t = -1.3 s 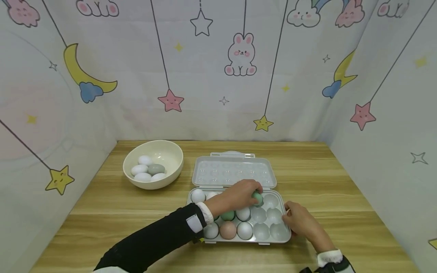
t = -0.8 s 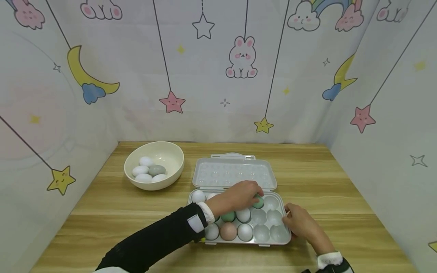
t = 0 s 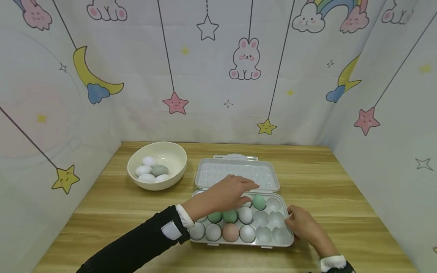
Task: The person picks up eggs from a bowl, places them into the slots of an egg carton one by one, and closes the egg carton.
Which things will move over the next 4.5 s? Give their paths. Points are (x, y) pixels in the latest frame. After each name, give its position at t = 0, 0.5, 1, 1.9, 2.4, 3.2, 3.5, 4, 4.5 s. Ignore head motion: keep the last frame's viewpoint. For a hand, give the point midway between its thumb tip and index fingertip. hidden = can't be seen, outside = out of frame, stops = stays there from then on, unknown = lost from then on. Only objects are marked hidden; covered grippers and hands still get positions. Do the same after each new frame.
gray egg: (160, 171) (160, 171) (160, 171) (160, 171) (160, 170) (161, 164) (161, 153) (174, 130) (208, 146)
left hand: (250, 192) (227, 177) (192, 161) (161, 162) (165, 167) (164, 163) (164, 152) (173, 126) (208, 144)

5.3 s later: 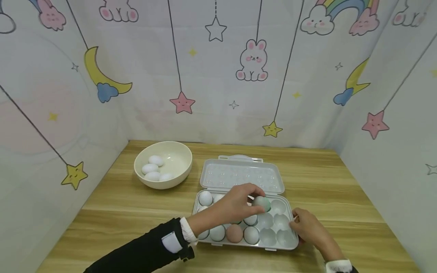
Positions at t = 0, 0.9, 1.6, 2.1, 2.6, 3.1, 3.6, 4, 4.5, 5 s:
gray egg: (260, 205) (266, 218) stops
left hand: (260, 203) (266, 215) (267, 214) (262, 211) (240, 186) (201, 164) (165, 149) (158, 153) (161, 156) (162, 163)

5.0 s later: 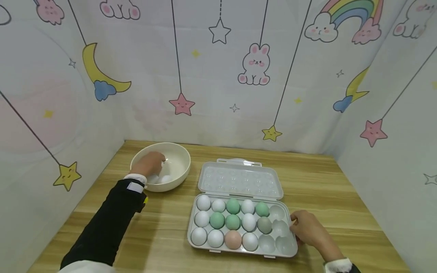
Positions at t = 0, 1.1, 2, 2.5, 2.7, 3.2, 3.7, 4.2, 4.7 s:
white egg: (160, 161) (166, 143) (244, 185) (264, 216) (268, 226) (269, 240) stops
left hand: (159, 164) (169, 142) (247, 185) (267, 217) (271, 226) (270, 240) (269, 240) (267, 237) (252, 215)

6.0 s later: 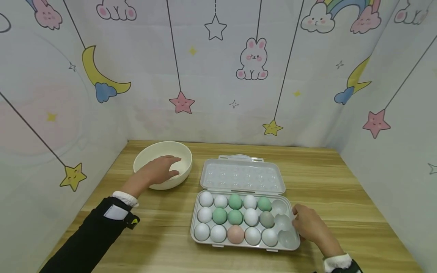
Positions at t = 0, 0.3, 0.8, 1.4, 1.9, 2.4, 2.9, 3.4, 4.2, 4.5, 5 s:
white egg: (165, 176) (165, 176) (169, 174) (171, 168) (177, 146) (215, 141) (256, 172) (280, 196) (280, 203) stops
left hand: (177, 166) (174, 170) (172, 176) (173, 169) (180, 145) (215, 140) (257, 171) (281, 195) (280, 200) (278, 201) (281, 199)

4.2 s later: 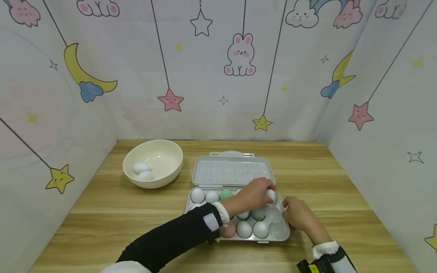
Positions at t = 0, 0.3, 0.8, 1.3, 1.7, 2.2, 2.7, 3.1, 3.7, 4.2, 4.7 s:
white egg: (141, 167) (141, 167) (141, 167) (141, 167) (141, 167) hidden hidden hidden hidden (143, 168) (149, 159)
left hand: (269, 194) (268, 195) (271, 193) (262, 183) (235, 170) (188, 152) (162, 153) (157, 158) (153, 165) (149, 168) (153, 159)

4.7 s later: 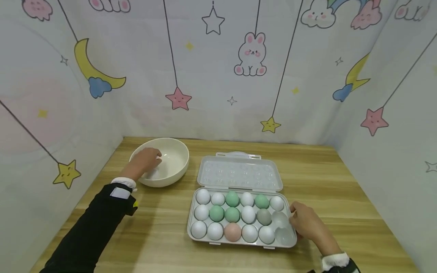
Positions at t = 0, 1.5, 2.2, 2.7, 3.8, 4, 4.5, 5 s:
white egg: (155, 158) (273, 194) (284, 213) (283, 217) (280, 218) stops
left hand: (159, 158) (277, 194) (287, 212) (283, 215) (270, 196) (259, 186) (211, 152) (172, 147)

